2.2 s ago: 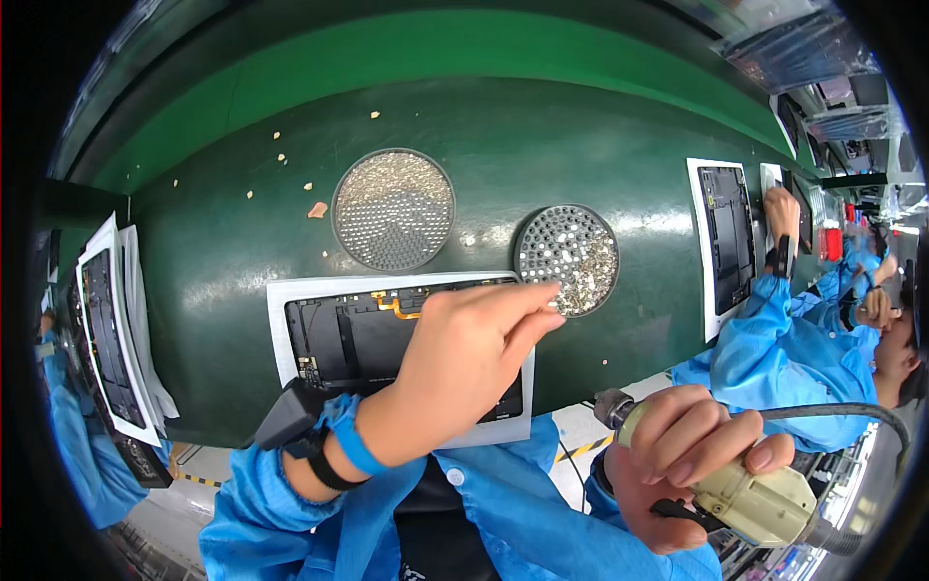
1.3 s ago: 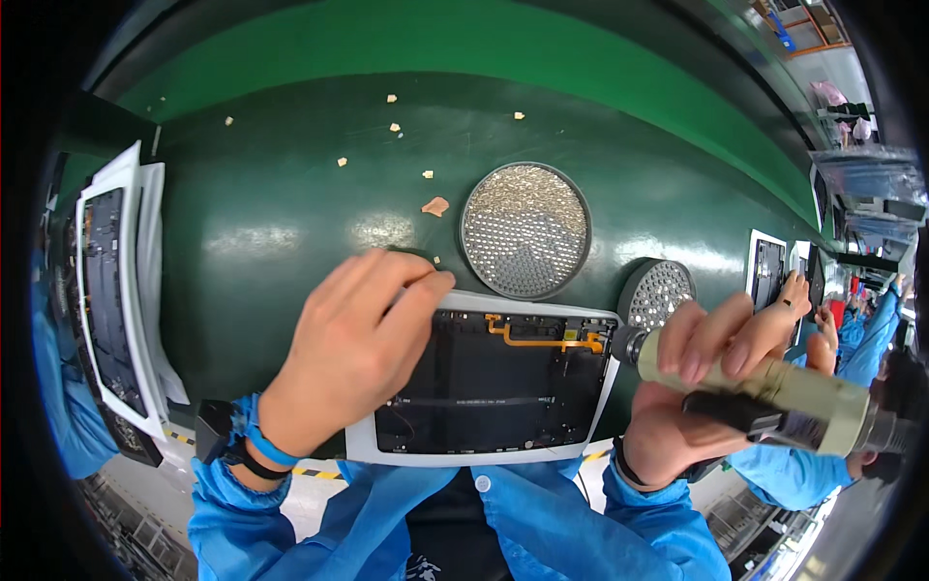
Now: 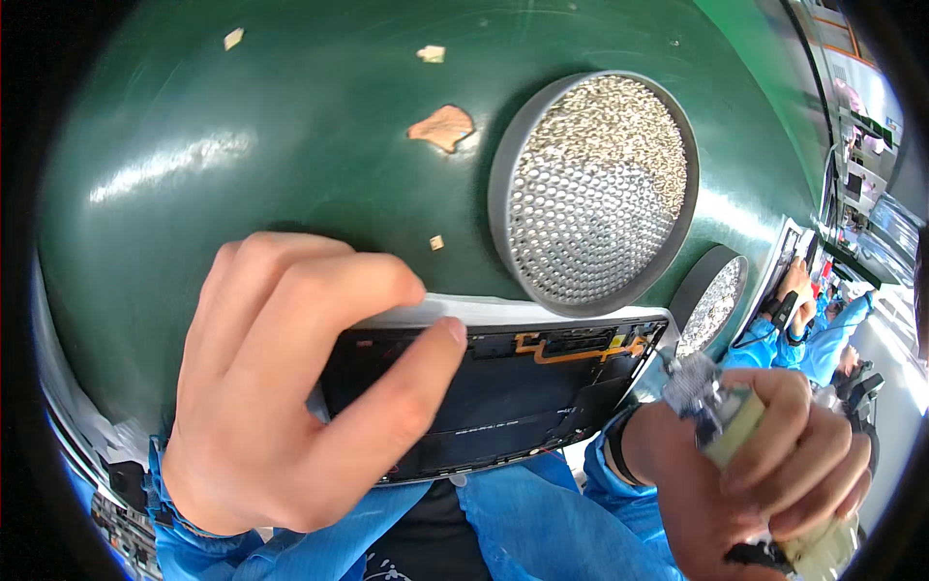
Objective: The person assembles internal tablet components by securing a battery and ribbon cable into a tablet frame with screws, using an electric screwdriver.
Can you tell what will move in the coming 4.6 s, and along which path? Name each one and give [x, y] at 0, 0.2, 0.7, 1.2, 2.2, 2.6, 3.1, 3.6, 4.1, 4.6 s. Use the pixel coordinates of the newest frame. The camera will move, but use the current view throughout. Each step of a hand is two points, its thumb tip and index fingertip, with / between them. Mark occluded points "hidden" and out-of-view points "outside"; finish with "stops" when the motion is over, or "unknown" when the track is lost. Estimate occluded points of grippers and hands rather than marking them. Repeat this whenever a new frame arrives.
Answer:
cream electric screwdriver: [769, 479] [742, 505] [736, 472] [745, 464] [800, 225] stops
black tablet frame on white sheet: [472, 399] [470, 401] [451, 399] [444, 414] [506, 394] [501, 425] hidden hidden hidden hidden
left hand: [372, 377]/[418, 321] [414, 370]/[407, 292] [435, 346]/[427, 292] [433, 352]/[429, 292] [333, 409]/[271, 346] [296, 413]/[273, 383] unknown
right hand: outside/[832, 535] outside outside/[815, 558] outside [606, 382]/[627, 367] [641, 400]/[643, 399] unknown

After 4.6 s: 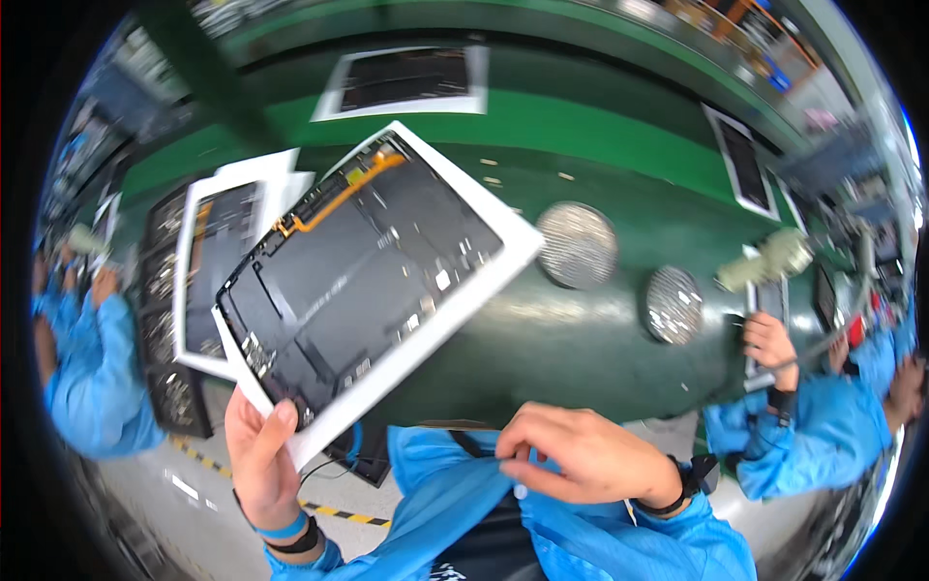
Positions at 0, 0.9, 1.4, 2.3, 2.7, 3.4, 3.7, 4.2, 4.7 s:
cream electric screwdriver: [766, 261] [766, 261] [766, 261] [759, 326] [734, 359] [737, 340] [750, 358] [695, 319] [688, 301]
black tablet frame on white sheet: [360, 276] [507, 364] [532, 362] [546, 356] [562, 350] [571, 346] [570, 340] [563, 329] [555, 336]
left hand: [287, 406]/[278, 360] [413, 369]/[401, 342] [490, 303]/[506, 274] [533, 324]/[551, 294] [524, 327]/[540, 297] [523, 329]/[543, 295] [524, 332]/[550, 295] [529, 341]/[550, 298] [531, 338]/[549, 295]
right hand: [516, 470]/[515, 456] [645, 317]/[711, 291] [602, 395]/[619, 399] [750, 307]/[791, 301] [712, 357]/[753, 317] [712, 325]/[745, 286] [742, 342]/[765, 270] [659, 298]/[715, 277] [670, 315]/[707, 265]

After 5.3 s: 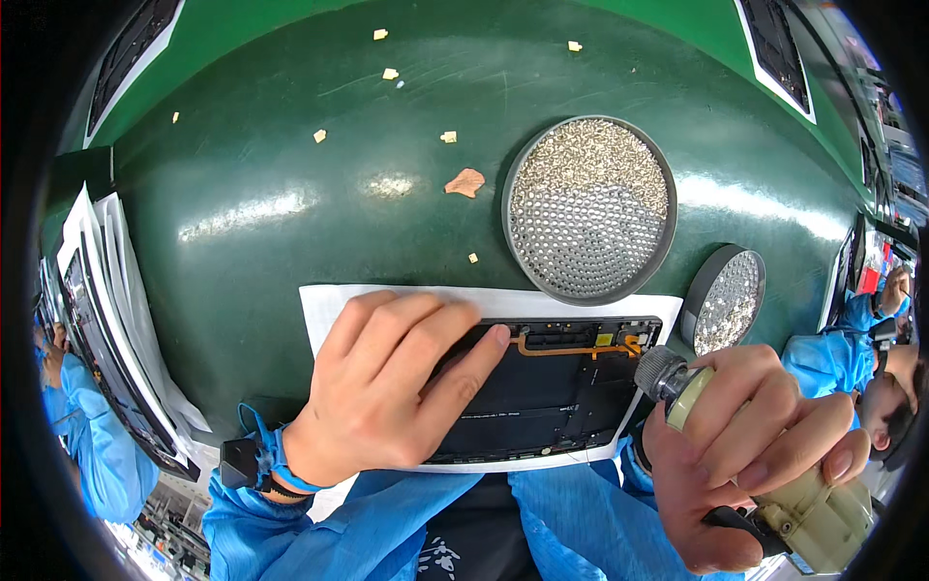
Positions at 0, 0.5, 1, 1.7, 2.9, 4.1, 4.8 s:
cream electric screwdriver: [769, 472] [781, 463] [778, 410] [776, 402] [698, 477] [764, 509] [804, 437]
black tablet frame on white sheet: [508, 392] [515, 386] [507, 390] [514, 389] [536, 384] [580, 495] [555, 421]
large round gray screw tray: [589, 211] [589, 211] [589, 211] [589, 211] [589, 211] [646, 235] [660, 214]
left hand: [456, 376]/[484, 329] [459, 390]/[493, 332] [468, 386]/[483, 335] [477, 384]/[489, 341] [493, 391]/[513, 343] [624, 304]/[670, 124] [479, 328]/[495, 266]
right hand: [680, 529]/[841, 446] outside/[883, 442] outside/[854, 368] [710, 551]/[845, 328] outside/[773, 502] [694, 556]/[799, 517] [767, 522]/[872, 424]

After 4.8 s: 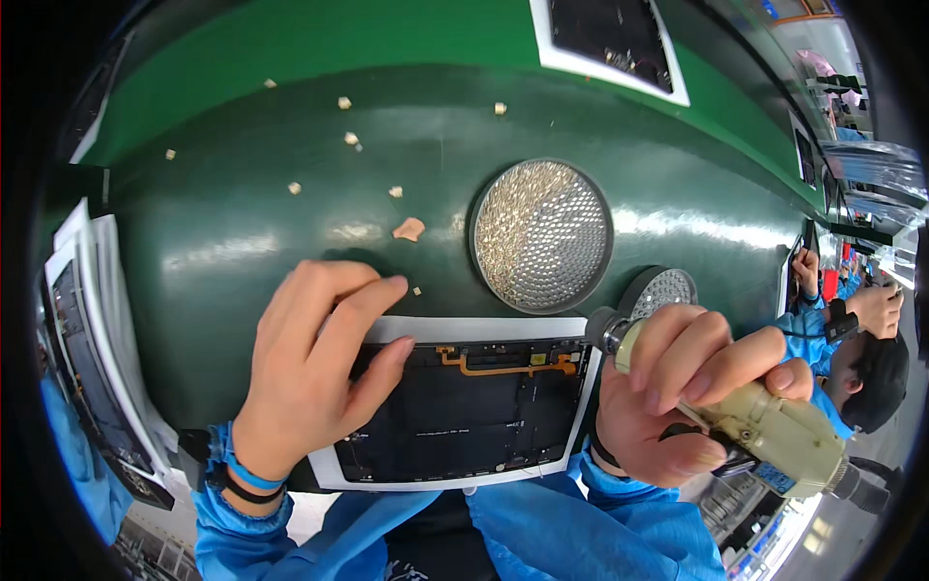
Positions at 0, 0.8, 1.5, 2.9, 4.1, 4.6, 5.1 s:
cream electric screwdriver: [740, 414] [691, 357] [576, 457] [661, 544] [809, 576] stops
black tablet frame on white sheet: [457, 411] [456, 397] [442, 404] [445, 409] [186, 22] [158, 38] [158, 38]
black tablet frame on white sheet: [610, 32] [610, 32] [610, 32] [610, 32] [610, 32] outside outside
left hand: [398, 343]/[399, 286] [381, 358]/[406, 313] [392, 405]/[393, 332] [336, 425]/[285, 374] [265, 380]/[240, 372] [299, 386]/[285, 377] [378, 419]/[375, 381]
right hand: [678, 487]/[796, 373] [677, 434]/[750, 319] [522, 558]/[633, 456] [600, 559]/[752, 418] outside outside/[575, 0] outside

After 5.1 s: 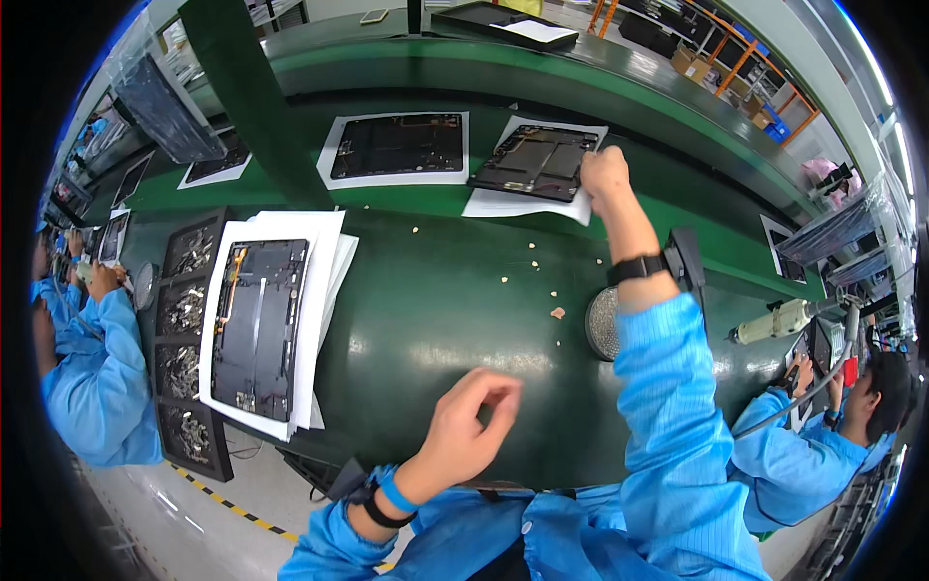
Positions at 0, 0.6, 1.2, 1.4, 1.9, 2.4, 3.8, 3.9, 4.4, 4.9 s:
cream electric screwdriver: [774, 322] [774, 322] [774, 322] [774, 322] [774, 322] [725, 364] [707, 360] [706, 358] [710, 362] [674, 340]
black tablet frame on white sheet: [537, 161] [493, 419] [553, 426] [548, 422] [570, 422] [574, 427] [571, 434] [572, 433] [581, 424] [583, 419]
left hand: [515, 406]/[517, 384] [411, 468]/[422, 427] [469, 413]/[474, 377] [462, 413]/[477, 390] [560, 384]/[579, 361] [546, 389]/[562, 364] [529, 389]/[547, 368] [532, 391]/[548, 368] [544, 392]/[561, 363] [545, 411]/[565, 365]
right hand: [584, 157]/[595, 160] [575, 535]/[580, 522] [625, 444]/[635, 449] [627, 430]/[638, 436] [755, 292]/[789, 321] [739, 402]/[774, 386] [722, 400]/[745, 368] [721, 398]/[744, 367] [732, 401]/[751, 368] [693, 389]/[719, 348]

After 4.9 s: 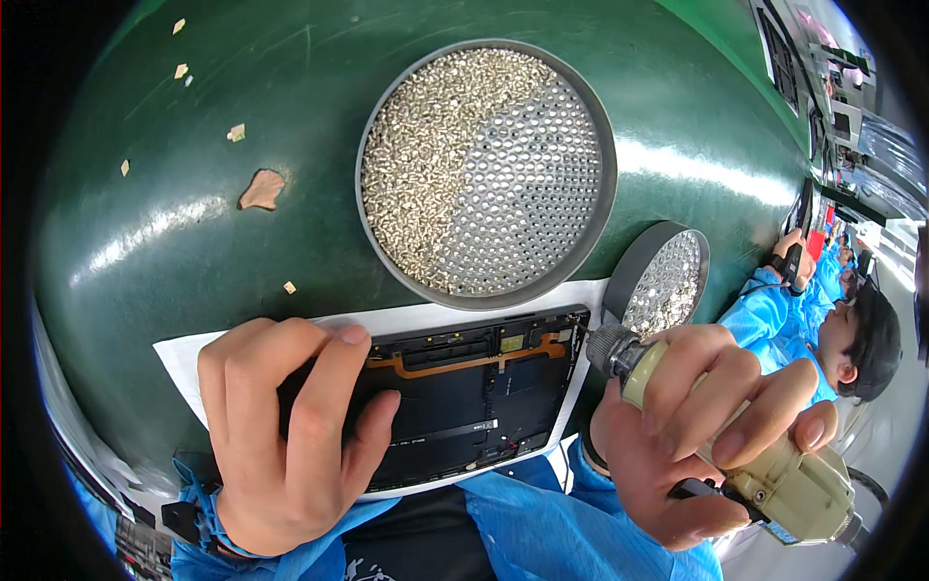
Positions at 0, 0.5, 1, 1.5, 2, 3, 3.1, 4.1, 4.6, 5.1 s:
cream electric screwdriver: [740, 443] [737, 446] [749, 535] [728, 502] [717, 464] [556, 571] [550, 574] [433, 557] [715, 509] [716, 425]
black tablet frame on white sheet: [443, 399] [442, 403] [396, 413] [417, 402] [408, 408] [411, 409] [409, 410] [415, 402] [426, 407] [415, 401]
left hand: [356, 403]/[353, 334] [362, 401]/[353, 335] [338, 393]/[351, 358] [360, 391]/[370, 338] [354, 409]/[372, 346] [363, 419]/[381, 349] [366, 418]/[383, 349] [393, 395]/[390, 357] [369, 408]/[381, 357] [342, 394]/[377, 356]
right hand: [699, 563]/[816, 420] [693, 560]/[822, 421] outside/[826, 532] outside/[847, 465] outside/[841, 452] unknown

